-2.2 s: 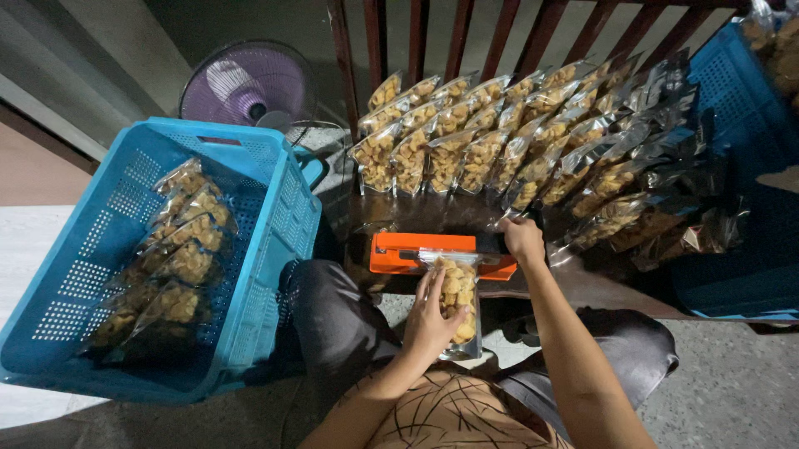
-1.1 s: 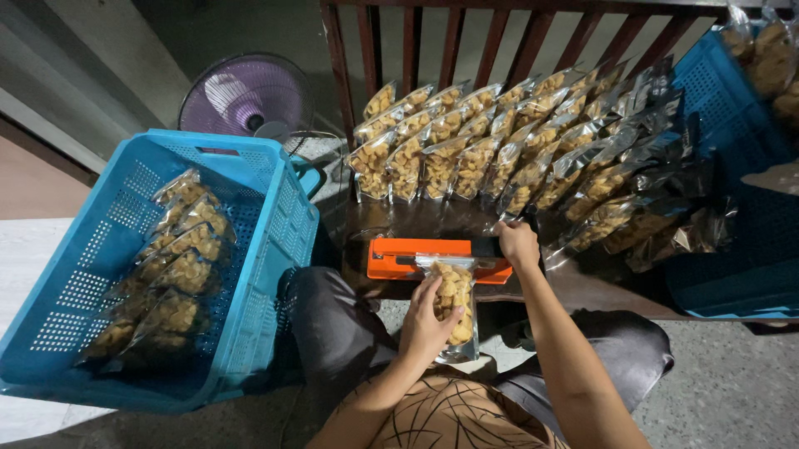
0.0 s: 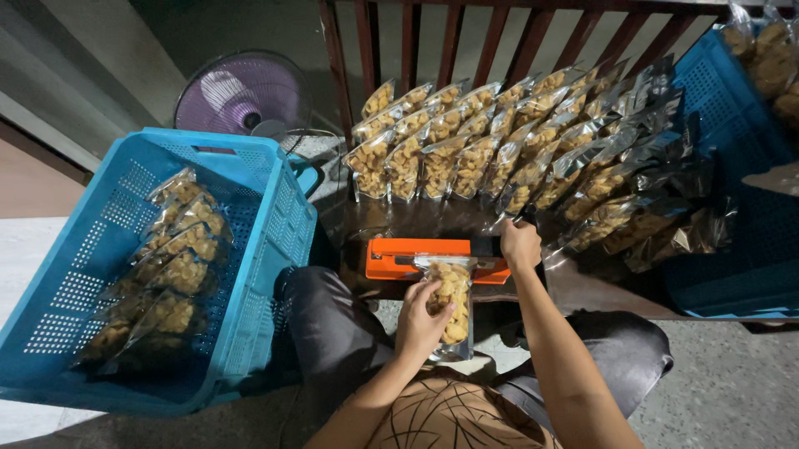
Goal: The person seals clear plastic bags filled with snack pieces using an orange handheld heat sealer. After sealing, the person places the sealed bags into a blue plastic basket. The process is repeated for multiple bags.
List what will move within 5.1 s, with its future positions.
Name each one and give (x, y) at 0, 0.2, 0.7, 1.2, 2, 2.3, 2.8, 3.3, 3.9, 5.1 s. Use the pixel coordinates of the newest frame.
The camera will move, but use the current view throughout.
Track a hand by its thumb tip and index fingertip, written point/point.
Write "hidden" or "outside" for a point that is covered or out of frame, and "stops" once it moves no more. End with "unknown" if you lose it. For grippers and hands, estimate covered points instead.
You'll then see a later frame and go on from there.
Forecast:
clear bag of snack pieces: (448, 307) (448, 308) (449, 307) (455, 310) (466, 337) (474, 348) (472, 351) (471, 359) (468, 364) (466, 372)
left hand: (454, 305)/(437, 284) (454, 305)/(440, 288) (454, 304)/(441, 287) (460, 313)/(447, 295) (420, 258)/(427, 234) (413, 273)/(429, 251) (426, 274)/(438, 253) (412, 282)/(431, 269) (419, 284)/(421, 272) (407, 292)/(411, 284)
right hand: (507, 219)/(514, 224) (507, 220)/(513, 225) (516, 216)/(517, 222) (531, 207)/(523, 207) (489, 331)/(469, 302) (503, 337)/(478, 308) (501, 356)/(488, 320) (500, 356)/(477, 326) (496, 361)/(478, 330) (497, 368)/(478, 339)

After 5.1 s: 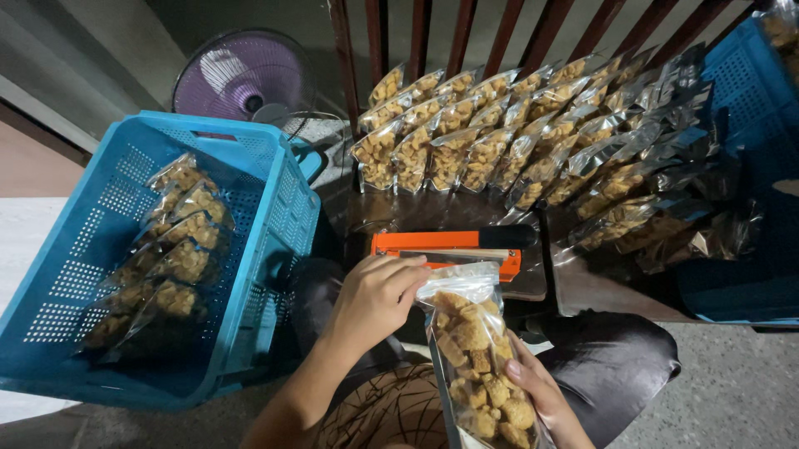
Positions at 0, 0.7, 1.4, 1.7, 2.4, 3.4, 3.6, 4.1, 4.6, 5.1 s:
clear bag of snack pieces: (478, 363) (476, 366) (477, 371) (475, 372) (476, 373) (469, 372) (468, 373) (468, 373) (465, 370) (470, 337)
left hand: (421, 281)/(425, 273) (419, 285)/(429, 276) (433, 287)/(448, 274) (446, 287)/(457, 278) (445, 286)/(447, 279) (428, 278)/(434, 281) (429, 281)/(435, 285) (430, 278)/(434, 284) (428, 275)/(433, 284) (408, 256)/(445, 301)
right hand: (510, 360)/(488, 330) (507, 364)/(490, 335) (503, 373)/(490, 337) (502, 375)/(490, 341) (502, 374)/(484, 342) (496, 383)/(477, 333) (497, 380)/(474, 337) (500, 378)/(477, 334) (497, 377)/(479, 333) (488, 340)/(475, 319)

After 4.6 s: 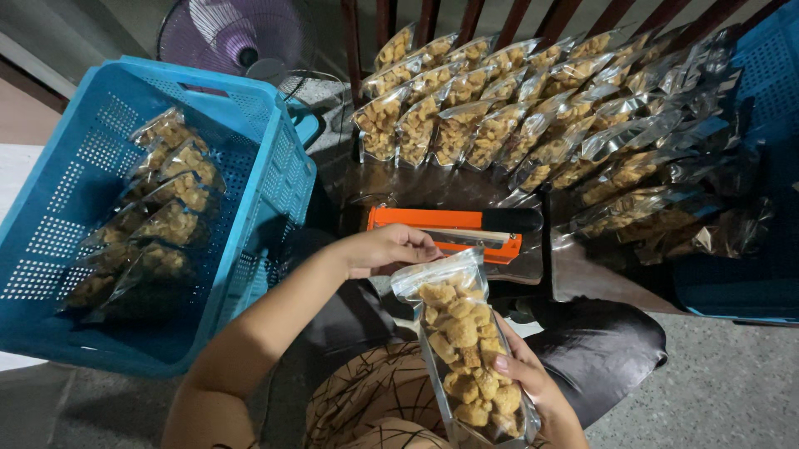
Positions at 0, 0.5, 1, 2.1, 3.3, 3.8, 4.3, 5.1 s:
clear bag of snack pieces: (464, 349) (470, 317) (451, 282) (452, 283) (452, 282) (454, 284) (455, 282) (452, 271)
left hand: (434, 253)/(438, 262) (414, 232)/(448, 279) (455, 285)/(453, 278) (453, 280)/(456, 276) (454, 279)/(454, 274) (454, 279)/(454, 270) (456, 276)/(456, 272) (452, 268)/(456, 266)
right hand: (497, 358)/(480, 313) (490, 321)/(476, 299) (535, 230)/(541, 226) (519, 211)/(514, 215) (518, 208)/(517, 215) (519, 210)/(519, 216) (522, 207)/(524, 212) (521, 204)/(522, 209)

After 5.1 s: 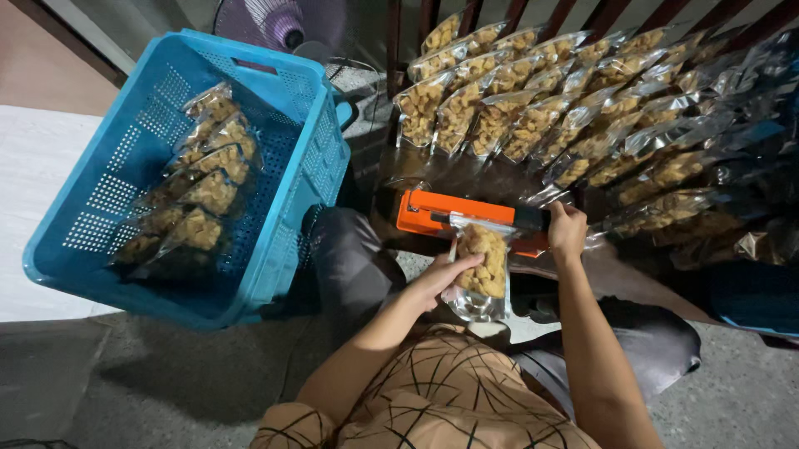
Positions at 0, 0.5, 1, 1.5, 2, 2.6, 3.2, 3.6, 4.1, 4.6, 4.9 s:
clear bag of snack pieces: (481, 266) (476, 278) (438, 250) (274, 108) (264, 118) (264, 129) (270, 138) (268, 140) (245, 124) stops
orange heat sealer: (471, 221) (471, 221) (471, 221) (471, 221) (471, 221) (471, 221) (471, 221) (471, 221) (471, 221) (476, 217) (498, 194)
left hand: (482, 262)/(484, 261) (475, 277)/(482, 265) (418, 249)/(407, 220) (213, 90)/(194, 63) (208, 102)/(184, 75) (204, 150)/(211, 136) (280, 201)/(275, 184) (259, 202)/(254, 181) (389, 226)/(373, 177) (425, 227)/(410, 181) (450, 205)/(433, 158)
right hand: (554, 205)/(554, 211) (585, 205)/(593, 199) (436, 259)/(437, 231) (262, 101)/(252, 60) (246, 83)/(235, 63) (258, 97)/(238, 80) (267, 136)/(255, 106) (249, 128)/(243, 119) (496, 278)/(508, 261) (526, 247)/(532, 228) (547, 225)/(563, 197)

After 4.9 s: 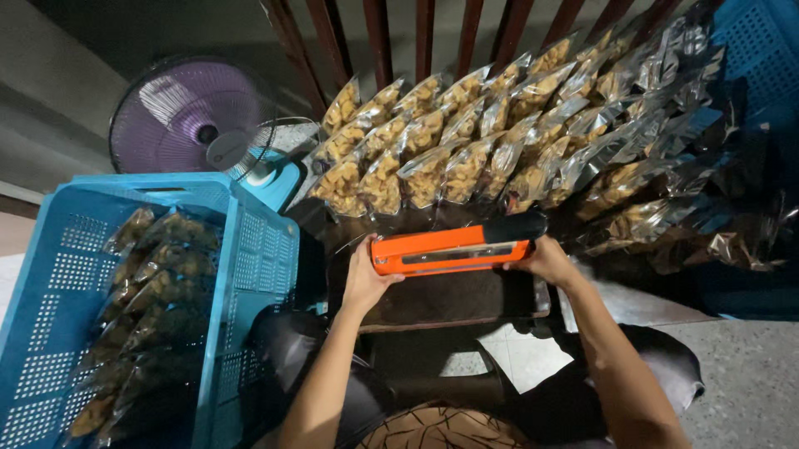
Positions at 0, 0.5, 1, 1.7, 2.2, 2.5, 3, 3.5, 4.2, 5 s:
clear bag of snack pieces: (640, 221) (633, 226) (570, 299) (463, 299) (462, 302) (462, 304) (461, 306) (460, 304) (461, 303) (462, 298)
left hand: (403, 278)/(371, 234) (411, 280)/(391, 245) (517, 348)/(510, 281) (464, 317)/(461, 303) (462, 315)/(460, 302) (462, 318)/(459, 301) (461, 317)/(457, 300) stops
right hand: (508, 266)/(517, 232) (675, 251)/(662, 232) (639, 288)/(621, 269) (526, 203)/(521, 207) (524, 210)/(511, 215) (520, 207)/(514, 219) (517, 210)/(518, 218) (517, 213)/(517, 220) (518, 212)/(517, 223) (521, 205)/(507, 210)

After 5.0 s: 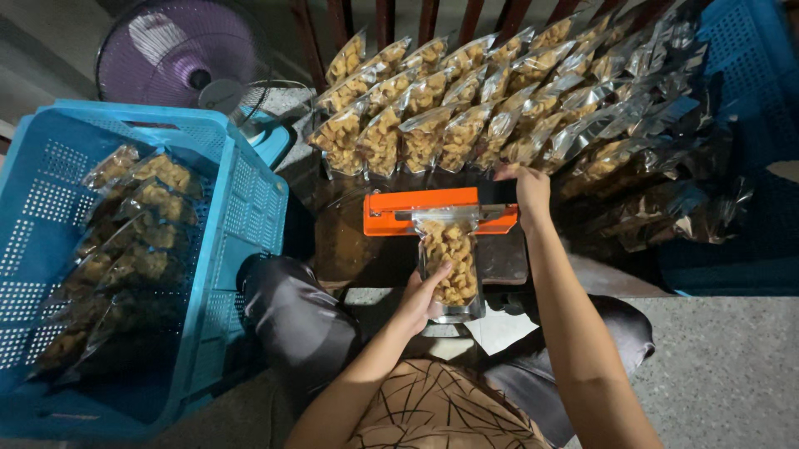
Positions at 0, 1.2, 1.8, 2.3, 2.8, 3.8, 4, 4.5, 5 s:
left hand: (448, 266)/(451, 259) (449, 265)/(447, 260) (450, 261)/(451, 253) (451, 261)/(450, 257) (449, 261)/(452, 254) (449, 260)/(451, 255) (448, 260)/(452, 255) (448, 259)/(455, 257) (460, 283)/(459, 271)
right hand: (517, 172)/(503, 176) (517, 174)/(522, 181) (518, 174)/(518, 181) (519, 174)/(517, 182) (519, 173)/(517, 179) (521, 173)/(518, 178) (520, 174)/(519, 176) (519, 172)/(520, 174) (507, 257)/(501, 249)

